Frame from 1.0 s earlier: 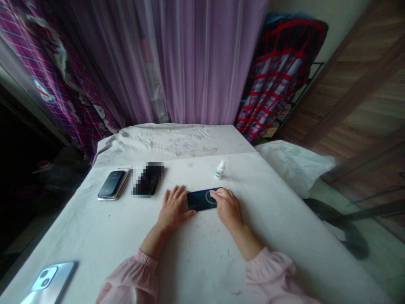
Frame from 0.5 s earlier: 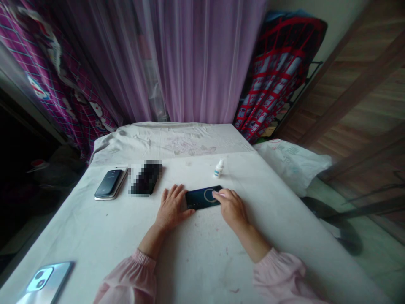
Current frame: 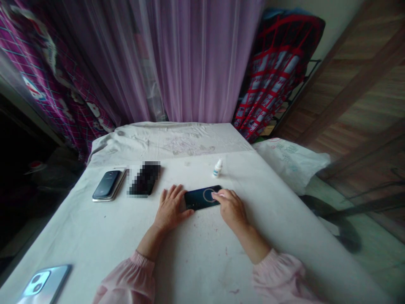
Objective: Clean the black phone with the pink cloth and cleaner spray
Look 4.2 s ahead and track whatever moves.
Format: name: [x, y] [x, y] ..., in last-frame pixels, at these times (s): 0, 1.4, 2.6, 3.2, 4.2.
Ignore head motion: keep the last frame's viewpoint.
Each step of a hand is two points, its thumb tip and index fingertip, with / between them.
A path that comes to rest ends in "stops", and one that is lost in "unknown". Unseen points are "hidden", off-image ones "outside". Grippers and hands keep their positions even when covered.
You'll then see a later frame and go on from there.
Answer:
black phone with ring on back: [203, 198] [203, 199] [204, 204] [202, 206] [204, 203]
pink cloth: [216, 195] [218, 191] [220, 193] [211, 196] [190, 203]
left hand: [191, 211]/[186, 192] [192, 214]/[187, 193] [194, 223]/[186, 199] [192, 223]/[186, 199] [192, 226]/[195, 221]
right hand: [217, 197]/[209, 196] [217, 187]/[215, 182] [221, 187]/[219, 184] [213, 195]/[210, 191] [191, 201]/[189, 204]

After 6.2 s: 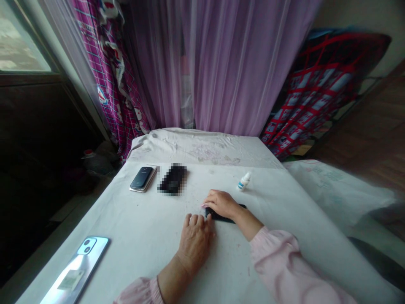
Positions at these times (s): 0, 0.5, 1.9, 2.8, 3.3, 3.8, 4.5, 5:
black phone with ring on back: [225, 213] [226, 211] [228, 214] [203, 205] [220, 208] [216, 218] stops
pink cloth: [204, 207] [204, 210] [224, 200] [244, 210] [258, 217] [250, 222] [237, 215] [232, 209]
left hand: [211, 230]/[212, 215] [211, 229]/[211, 215] [209, 228]/[211, 214] [187, 218]/[194, 212] [223, 220]/[225, 206] [216, 233]/[214, 212] [213, 234]/[224, 226] [215, 233]/[224, 226]
right hand: [204, 203]/[201, 205] [204, 207]/[202, 209] [224, 198]/[221, 201] unknown

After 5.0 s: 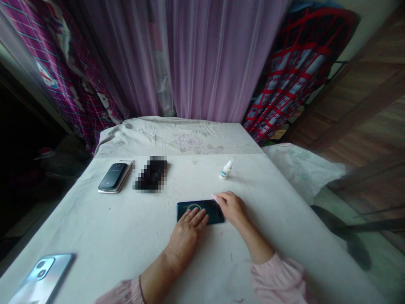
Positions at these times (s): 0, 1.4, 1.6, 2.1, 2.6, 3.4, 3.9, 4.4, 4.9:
pink cloth: [216, 198] [193, 201] [201, 201] [221, 208] [221, 206] [219, 215] [198, 194] [205, 200] [197, 189]
left hand: [200, 226]/[208, 217] [203, 228]/[209, 217] [203, 227]/[210, 217] [201, 226]/[209, 217] [201, 225]/[209, 218] [187, 223]/[195, 212] [200, 231]/[203, 214] stops
right hand: [218, 196]/[214, 199] [193, 200]/[191, 202] [202, 199]/[199, 201] [223, 206]/[220, 210] [222, 203]/[220, 208] [221, 210]/[222, 220] [199, 190]/[199, 195] [206, 197]/[205, 204] [197, 186]/[196, 191]

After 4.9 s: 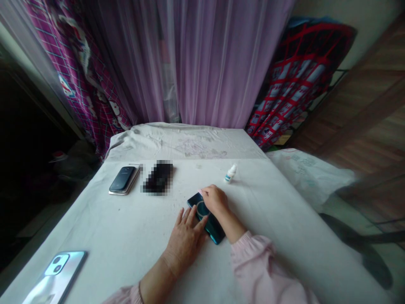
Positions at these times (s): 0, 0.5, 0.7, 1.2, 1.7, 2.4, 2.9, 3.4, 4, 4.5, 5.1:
black phone with ring on back: [207, 217] [206, 218] [204, 221] [202, 218] [203, 219] [197, 205] [198, 205] [199, 205] [200, 206] [202, 209] [203, 209]
pink cloth: [202, 193] [209, 192] [215, 199] [205, 193] [218, 202] [234, 208] [212, 201] [211, 193] [207, 192] [219, 210] [218, 197]
left hand: [205, 234]/[208, 217] [201, 217]/[202, 214] [211, 231]/[200, 206] [202, 233]/[200, 206] [201, 233]/[200, 206] [189, 215]/[185, 193] [195, 215]/[186, 196] [194, 215]/[187, 197] [197, 218]/[189, 198] [197, 219]/[192, 197] [196, 213]/[192, 198]
right hand: [201, 189]/[201, 195] [207, 191]/[206, 194] [215, 196]/[214, 199] [205, 193]/[204, 196] [216, 198]/[215, 202] [228, 195]/[225, 201] [213, 201]/[209, 202] [213, 192]/[211, 195] [206, 190]/[205, 193] [221, 207]/[217, 210] [218, 194]/[217, 200]

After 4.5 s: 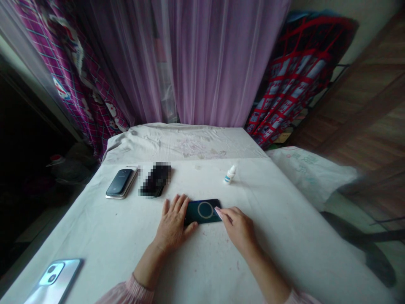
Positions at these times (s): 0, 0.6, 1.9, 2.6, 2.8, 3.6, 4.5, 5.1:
pink cloth: [219, 212] [218, 198] [238, 220] [232, 217] [219, 215] [196, 189] [210, 206] [212, 207]
left hand: [196, 222]/[191, 198] [195, 216]/[191, 200] [197, 222]/[192, 200] [193, 219]/[196, 211] [199, 225]/[200, 216] [200, 225]/[201, 215] [200, 224]/[202, 215] [206, 231]/[202, 214]
right hand: [221, 209]/[217, 212] [218, 196]/[217, 201] [235, 207]/[230, 207] [228, 204]/[225, 205] [218, 212]/[213, 212] [193, 187]/[193, 189] [207, 201]/[206, 204] [210, 203]/[208, 206]

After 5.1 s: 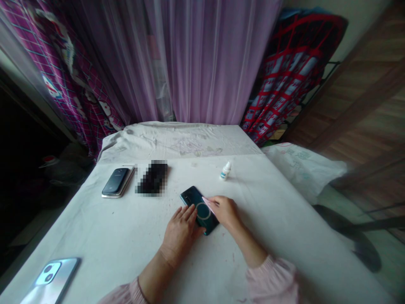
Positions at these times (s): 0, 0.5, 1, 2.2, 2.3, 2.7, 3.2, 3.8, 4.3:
pink cloth: [209, 203] [233, 221] [241, 217] [231, 214] [226, 210] [213, 196] [217, 201] [210, 189] [215, 194]
left hand: [203, 227]/[200, 211] [208, 228]/[199, 209] [216, 222]/[209, 199] [193, 224]/[189, 199] [197, 222]/[189, 199] [198, 221]/[190, 200] [199, 221]/[191, 200] [202, 223]/[192, 200] [186, 223]/[180, 203]
right hand: [207, 200]/[205, 203] [231, 211]/[227, 210] [244, 207]/[234, 205] [227, 202]/[223, 201] [225, 203]/[219, 201] [213, 194]/[212, 199] [217, 199]/[214, 201] [208, 187]/[207, 191] [215, 193]/[212, 193]

